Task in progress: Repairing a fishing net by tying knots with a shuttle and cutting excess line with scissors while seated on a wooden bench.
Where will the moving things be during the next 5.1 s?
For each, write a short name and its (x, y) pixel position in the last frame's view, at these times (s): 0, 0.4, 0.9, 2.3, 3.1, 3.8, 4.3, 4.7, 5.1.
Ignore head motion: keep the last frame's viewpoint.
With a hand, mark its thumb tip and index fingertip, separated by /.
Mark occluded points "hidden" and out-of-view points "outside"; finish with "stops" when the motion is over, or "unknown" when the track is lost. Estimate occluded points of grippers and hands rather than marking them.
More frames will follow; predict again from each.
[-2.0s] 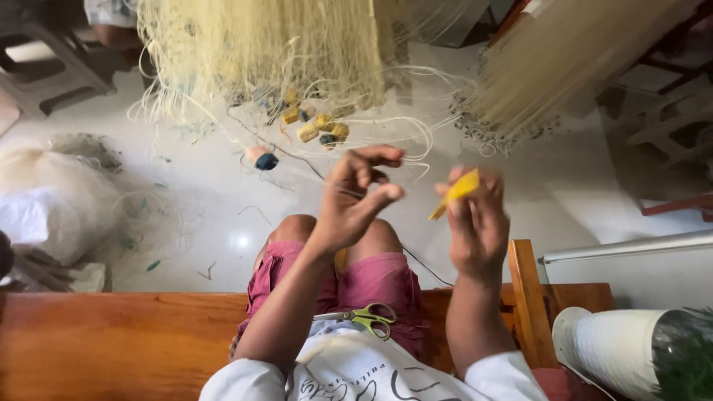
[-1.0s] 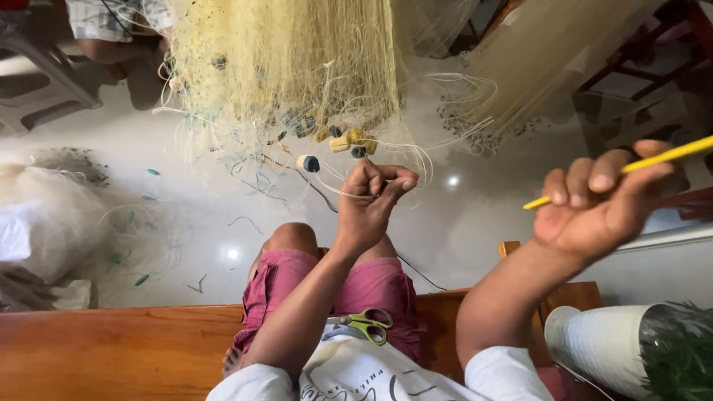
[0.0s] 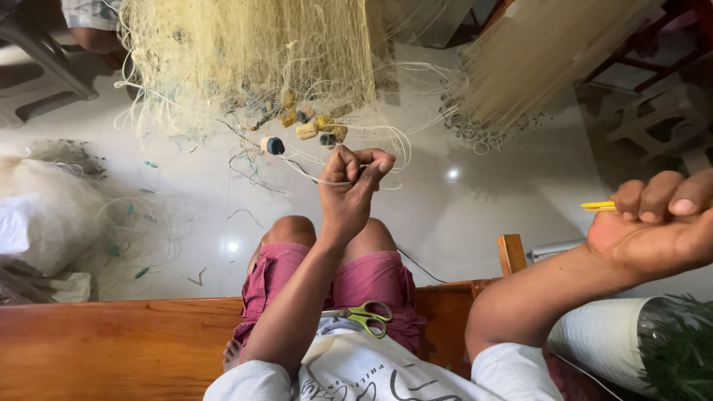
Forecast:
yellow netting shuttle: (652, 205) (650, 206) (650, 209) (411, 163) (399, 171) (413, 161) (411, 161) (378, 172) (381, 164)
pale yellow fishing net with float line: (254, 61) (250, 64) (256, 68) (256, 78) (259, 85) (259, 83) stops
left hand: (383, 165)/(352, 179) (372, 166)/(341, 181) (361, 168)/(332, 183) (339, 177)/(326, 180) (347, 180)/(330, 188) (349, 173)/(326, 183) (343, 173)/(319, 185) (346, 175)/(322, 190) (336, 176)/(317, 187)
right hand: outside/(687, 218) outside/(690, 217) outside/(697, 218) (373, 162)/(371, 160) (363, 171)/(361, 167) (375, 155)/(378, 152) (376, 162)/(380, 146) (356, 177)/(349, 160) (350, 169)/(349, 167)

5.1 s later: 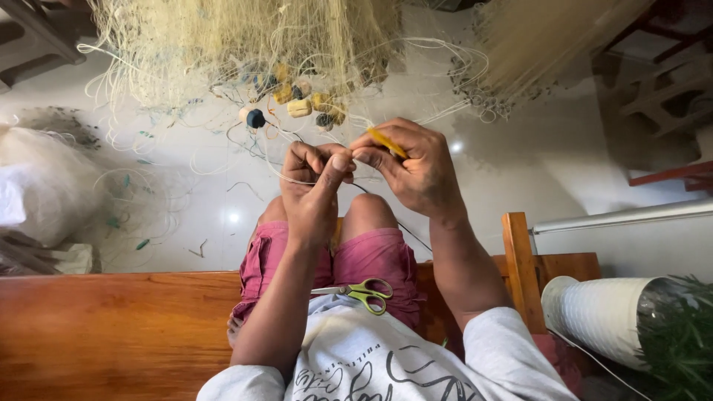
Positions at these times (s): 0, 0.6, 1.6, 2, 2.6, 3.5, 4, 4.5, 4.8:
yellow netting shuttle: (390, 145) (392, 146) (402, 162) (400, 169) (395, 139) (333, 314) (366, 174) (435, 204) (484, 234)
pale yellow fishing net with float line: (247, 50) (251, 55) (245, 57) (239, 58) (240, 55) (260, 36) (270, 33) (271, 36) (257, 46)
left hand: (340, 156)/(320, 168) (342, 158)/(322, 167) (342, 158)/(322, 169) (345, 162)/(324, 174) (342, 165)/(314, 183) (350, 143)/(322, 154) (344, 145)/(312, 159) (342, 147)/(315, 164) (337, 147)/(308, 165)
right hand: (356, 149)/(355, 147) (364, 146)/(361, 149) (360, 152)/(360, 153) (361, 157)/(361, 157) (403, 154)/(383, 109) (329, 313)/(316, 312) (374, 189)/(369, 174) (439, 204)/(437, 181) (477, 252)/(469, 231)

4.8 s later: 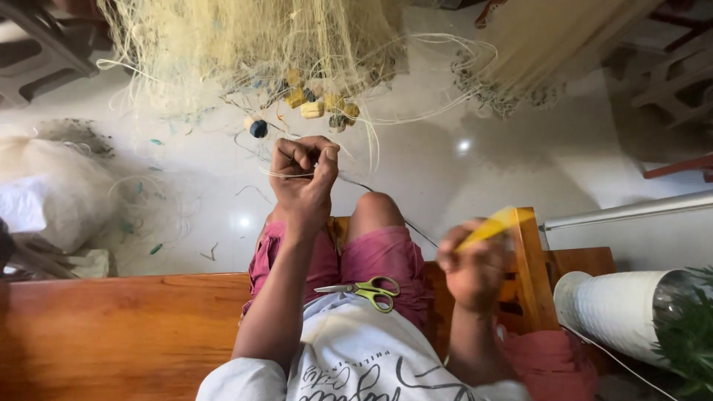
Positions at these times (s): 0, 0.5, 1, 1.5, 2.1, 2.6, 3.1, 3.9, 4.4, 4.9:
yellow netting shuttle: (485, 231) (405, 237) (414, 266) (377, 156) (334, 142) (584, 153) (573, 271) (384, 157) (351, 141) (388, 278)
pale yellow fishing net with float line: (254, 53) (253, 51) (246, 40) (238, 57) (236, 47) (244, 59) (236, 63) (227, 62) (231, 58) (240, 52)
left hand: (335, 148)/(308, 167) (337, 158)/(307, 173) (299, 158)/(275, 171) (207, 191)/(255, 170) (222, 204)/(281, 161) (279, 204)/(304, 160) (320, 158)/(291, 164) (214, 175)/(267, 157) (217, 168)/(283, 161) (227, 190)/(318, 169)
right hand: (478, 249)/(470, 228) (392, 239)/(391, 253) (394, 264)/(414, 276) (399, 163)/(378, 139) (335, 153)/(329, 119) (508, 171)/(492, 165) (482, 271)/(458, 260) (394, 182)/(374, 152) (353, 144)/(355, 124) (365, 270)/(378, 251)

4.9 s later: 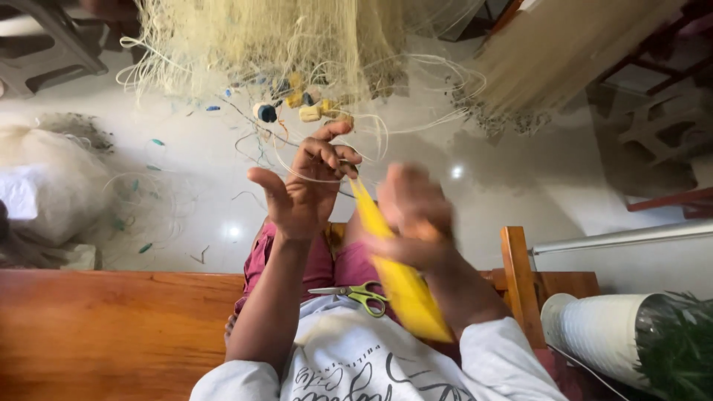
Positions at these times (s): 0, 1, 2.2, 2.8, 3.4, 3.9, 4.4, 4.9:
yellow netting shuttle: (396, 267) (590, 240) (523, 169) (410, 127) (372, 128) (452, 125) (473, 236) (399, 156)
pale yellow fishing net with float line: (273, 50) (279, 54) (271, 33) (277, 27) (265, 32) (267, 21) (282, 16) (295, 21)
left hand: (246, 177)/(332, 164) (307, 139)/(280, 153) (226, 120)/(218, 130) (294, 134)/(282, 147) (314, 143)/(298, 156) (357, 139)/(343, 159) (350, 138)/(338, 157) (337, 135)/(318, 146)
right hand: (374, 259)/(387, 242) (544, 243)/(534, 239) (487, 164)/(474, 157) (421, 129)/(411, 119) (375, 130)/(373, 121) (451, 129)/(446, 100) (456, 236)/(451, 227) (397, 146)/(368, 142)

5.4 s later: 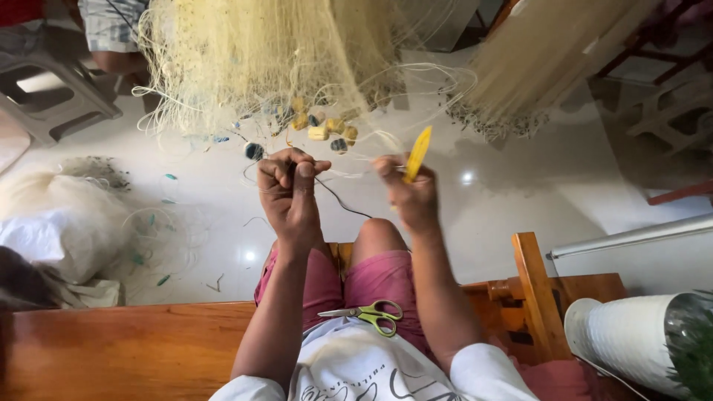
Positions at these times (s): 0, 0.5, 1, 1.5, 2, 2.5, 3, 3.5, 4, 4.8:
yellow netting shuttle: (416, 159) (472, 256) (369, 370) (335, 175) (334, 165) (448, 210) (357, 336) (325, 359) (317, 366) (357, 348)
pale yellow fishing net with float line: (273, 65) (263, 79) (248, 85) (234, 86) (248, 82) (251, 98) (252, 101) (241, 108) (242, 113) (253, 100)
left hand: (304, 166)/(286, 184) (311, 179)/(292, 193) (328, 183)/(292, 188) (248, 185)/(265, 184) (293, 171)/(283, 185) (278, 186)/(267, 195) (271, 194)/(263, 204) (267, 200)/(260, 211) (273, 204)/(259, 217) (284, 169)/(256, 197)
right hand: (378, 167)/(377, 166) (451, 266)/(446, 250) (358, 382)/(331, 338) (348, 180)/(341, 167) (346, 174)/(343, 149) (437, 238)/(445, 202) (359, 331)/(340, 318) (324, 348)/(308, 340) (320, 354)/(300, 346) (346, 338)/(331, 333)

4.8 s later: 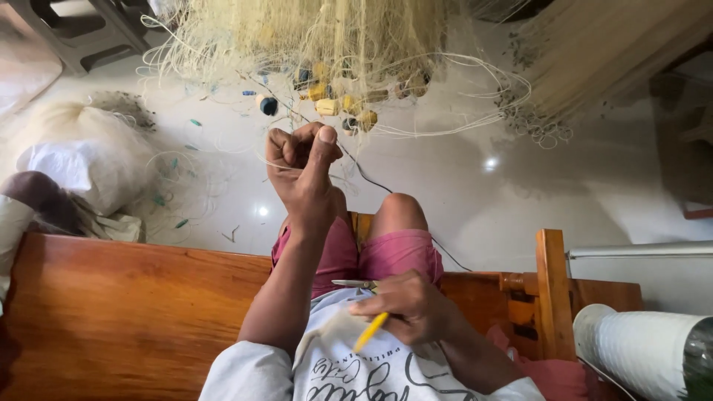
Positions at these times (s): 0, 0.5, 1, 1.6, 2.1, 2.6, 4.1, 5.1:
yellow netting shuttle: (374, 327) (412, 334) (434, 256) (394, 102) (354, 102) (585, 170) (405, 71) (504, 160)
pale yellow fishing net with float line: (303, 50) (298, 34) (287, 26) (291, 25) (286, 22) (298, 29) (285, 26) (296, 27)
left hand: (327, 133)/(293, 160) (328, 128)/(308, 145) (314, 101)/(303, 125) (311, 103)/(303, 132) (350, 109)/(335, 138) (349, 111)/(327, 123) (314, 102)/(318, 126) (347, 113)/(333, 138)
right hand: (364, 315)/(351, 309) (397, 313)/(378, 305) (418, 212)/(405, 206) (393, 99)/(392, 83) (358, 118)/(353, 84) (573, 201)/(567, 184) (395, 73)/(402, 50) (508, 193)/(505, 184)

